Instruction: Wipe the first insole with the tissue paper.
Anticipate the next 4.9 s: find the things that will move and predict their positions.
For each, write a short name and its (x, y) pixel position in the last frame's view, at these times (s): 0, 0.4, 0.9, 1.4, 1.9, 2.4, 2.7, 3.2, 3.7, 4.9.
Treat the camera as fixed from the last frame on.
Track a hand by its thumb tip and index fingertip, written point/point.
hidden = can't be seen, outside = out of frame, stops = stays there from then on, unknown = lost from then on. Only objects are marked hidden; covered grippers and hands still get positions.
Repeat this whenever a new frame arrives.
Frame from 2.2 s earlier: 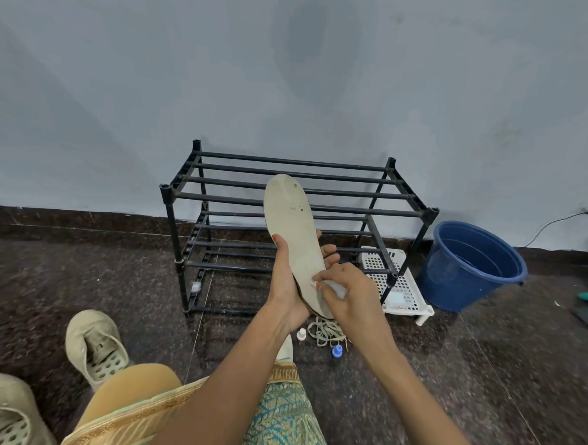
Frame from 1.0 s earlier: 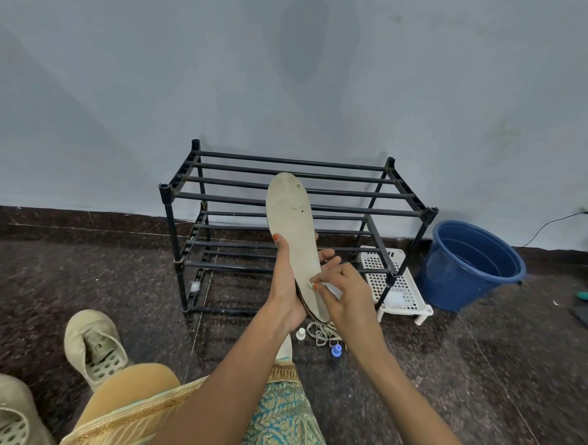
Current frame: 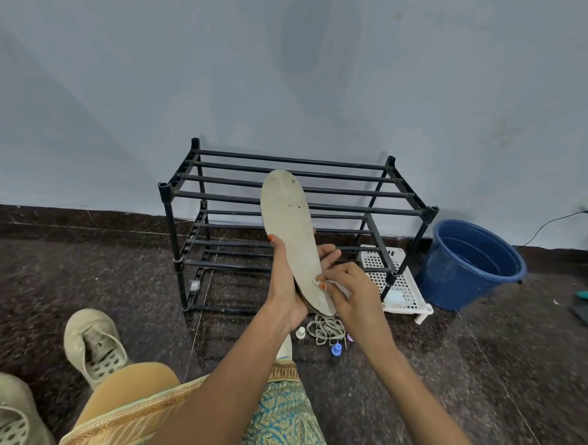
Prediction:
beige insole with dark specks: (295, 239) (291, 235) (291, 237) (298, 238) (299, 239) (299, 240) (302, 242) (300, 245) (305, 248) (306, 250)
white tissue paper: (337, 287) (340, 292) (333, 300) (344, 283) (327, 291) (325, 290) (330, 283) (320, 292) (322, 291) (324, 296)
left hand: (270, 234)/(325, 238) (267, 232)/(314, 230) (269, 233)/(321, 238) (307, 233)/(330, 234) (295, 231)/(328, 235) (290, 231)/(326, 236) (290, 229)/(331, 235) (284, 230)/(327, 235) (285, 231)/(332, 239) (284, 232)/(332, 239)
right hand: (323, 282)/(317, 276) (324, 286)/(317, 280) (315, 294)/(308, 287) (327, 274)/(323, 264) (310, 286)/(304, 278) (309, 286)/(301, 279) (315, 280)/(309, 273) (307, 289)/(295, 284) (310, 288)/(297, 284) (310, 292)/(299, 290)

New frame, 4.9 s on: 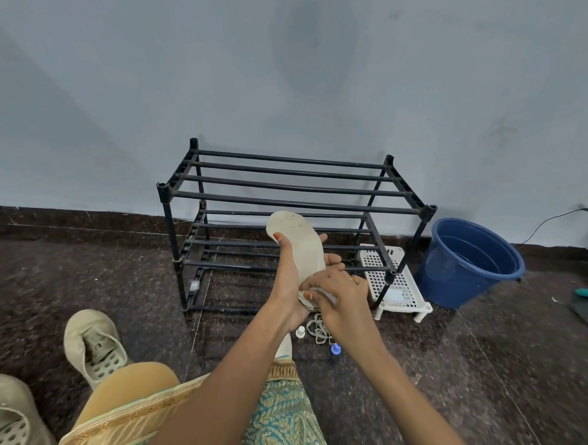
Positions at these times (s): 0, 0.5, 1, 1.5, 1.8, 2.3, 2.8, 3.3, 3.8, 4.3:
beige insole with dark specks: (304, 250) (305, 253) (300, 250) (303, 252) (300, 250) (307, 254) (304, 252) (303, 251) (294, 242) (299, 248)
white tissue paper: (322, 295) (331, 302) (326, 303) (329, 293) (329, 304) (334, 284) (337, 295) (338, 286) (337, 298) (333, 296)
left hand: (282, 231)/(330, 238) (281, 232)/(327, 237) (276, 231)/(321, 233) (280, 231)/(325, 234) (276, 230)/(319, 233) (283, 232)/(327, 234) (280, 231)/(322, 232) (278, 231)/(322, 231) (273, 230)/(316, 226) (277, 231)/(319, 231)
right hand: (309, 291)/(298, 289) (324, 303)/(312, 300) (314, 301)/(303, 297) (317, 290)/(311, 283) (312, 301)/(304, 296) (323, 278)/(318, 272) (322, 291)/(315, 285) (325, 282)/(317, 276) (319, 292)/(311, 287) (321, 293)/(315, 285)

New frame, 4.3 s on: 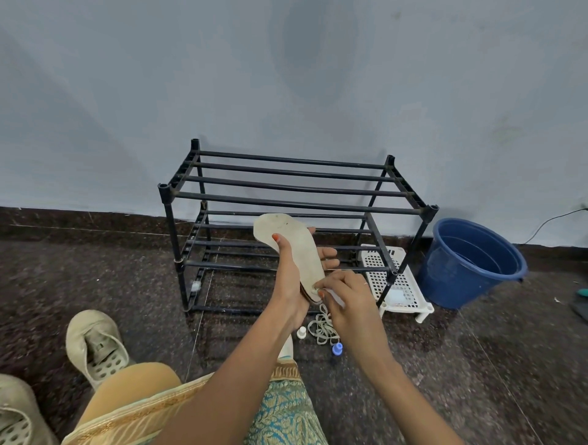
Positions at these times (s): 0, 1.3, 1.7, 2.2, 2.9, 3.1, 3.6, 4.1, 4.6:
white tissue paper: (334, 296) (320, 298) (323, 295) (323, 301) (327, 278) (326, 280) (336, 295) (333, 268) (329, 289)
left hand: (278, 231)/(321, 231) (269, 231)/(308, 223) (273, 231)/(315, 227) (272, 231)/(315, 227) (281, 232)/(321, 231) (281, 232)/(319, 230) (281, 233)/(321, 231) (293, 237)/(324, 232) (287, 235)/(318, 228)
right hand: (322, 293)/(317, 285) (304, 293)/(292, 286) (311, 292)/(300, 284) (314, 299)/(302, 292) (333, 284)/(325, 273) (330, 281)/(324, 272) (327, 290)/(322, 281) (325, 265)/(324, 255) (317, 282)/(310, 273)

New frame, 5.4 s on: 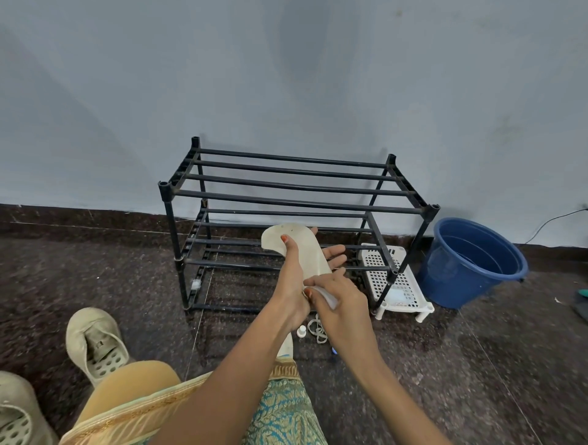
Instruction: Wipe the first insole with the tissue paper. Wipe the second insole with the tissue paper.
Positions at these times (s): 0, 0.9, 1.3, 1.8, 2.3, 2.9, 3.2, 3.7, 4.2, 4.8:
beige insole with dark specks: (307, 252) (304, 248) (309, 249) (296, 245) (304, 246) (276, 246) (254, 283) (228, 355) (218, 356) (218, 352)
white tissue paper: (326, 296) (329, 300) (330, 280) (328, 296) (336, 278) (312, 286) (283, 323) (247, 388) (237, 392) (293, 348)
left hand: (289, 232)/(321, 229) (285, 232)/(317, 226) (288, 234)/(330, 229) (275, 234)/(329, 249) (283, 234)/(324, 237) (275, 235)/(273, 229) (247, 278)/(243, 262) (222, 357)/(217, 342) (211, 358)/(202, 344) (265, 346)/(263, 344)
right hand: (310, 290)/(301, 280) (318, 294)/(311, 289) (323, 281)/(321, 271) (314, 286)/(306, 276) (321, 271)/(316, 265) (290, 281)/(291, 279) (264, 318)/(266, 315) (233, 389)/(236, 386) (227, 386)/(225, 389) (286, 338)/(287, 339)

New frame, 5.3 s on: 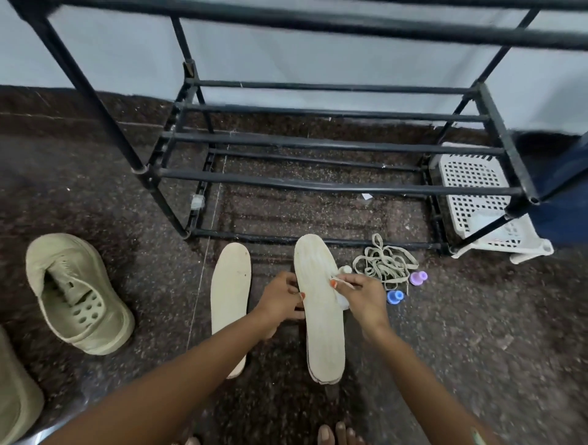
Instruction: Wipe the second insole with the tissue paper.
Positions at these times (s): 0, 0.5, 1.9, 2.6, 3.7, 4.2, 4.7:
off-white insole: (322, 308) (450, 306) hidden outside outside outside outside
white tissue paper: (342, 291) (472, 249) outside outside (568, 196) outside (528, 213)
left hand: (304, 294)/(302, 283) (372, 262)/(373, 231) (461, 116)/outside (477, 114)/outside (475, 130)/(583, 97) (514, 121)/outside (547, 119)/outside
right hand: (331, 280)/(333, 277) (441, 230)/(445, 221) outside outside (542, 179)/(505, 146) (563, 151)/(516, 129) (495, 187)/(442, 159)

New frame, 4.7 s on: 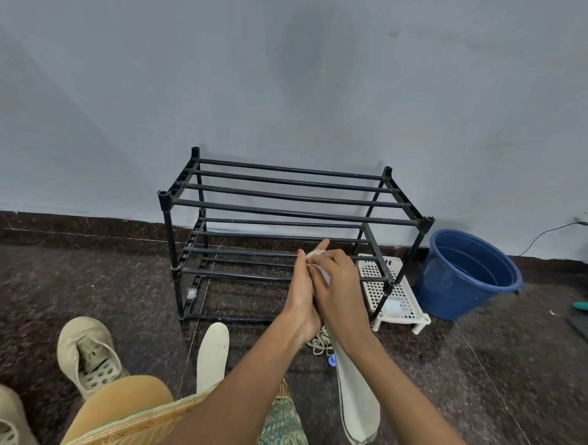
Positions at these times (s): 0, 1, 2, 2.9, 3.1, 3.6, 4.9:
white tissue paper: (321, 271) (320, 271) (322, 282) (324, 272) (329, 261) (325, 270) (318, 270)
left hand: (311, 249)/(338, 247) (305, 251)/(333, 244) (301, 250)/(329, 241) (303, 246)/(331, 242) (304, 245)/(334, 244) (299, 246)/(328, 239) (291, 244)/(333, 244)
right hand: (311, 264)/(300, 258) (316, 268)/(303, 263) (312, 278)/(300, 275) (314, 265)/(304, 261) (319, 255)/(313, 249) (316, 264)/(309, 259) (313, 264)/(300, 261)

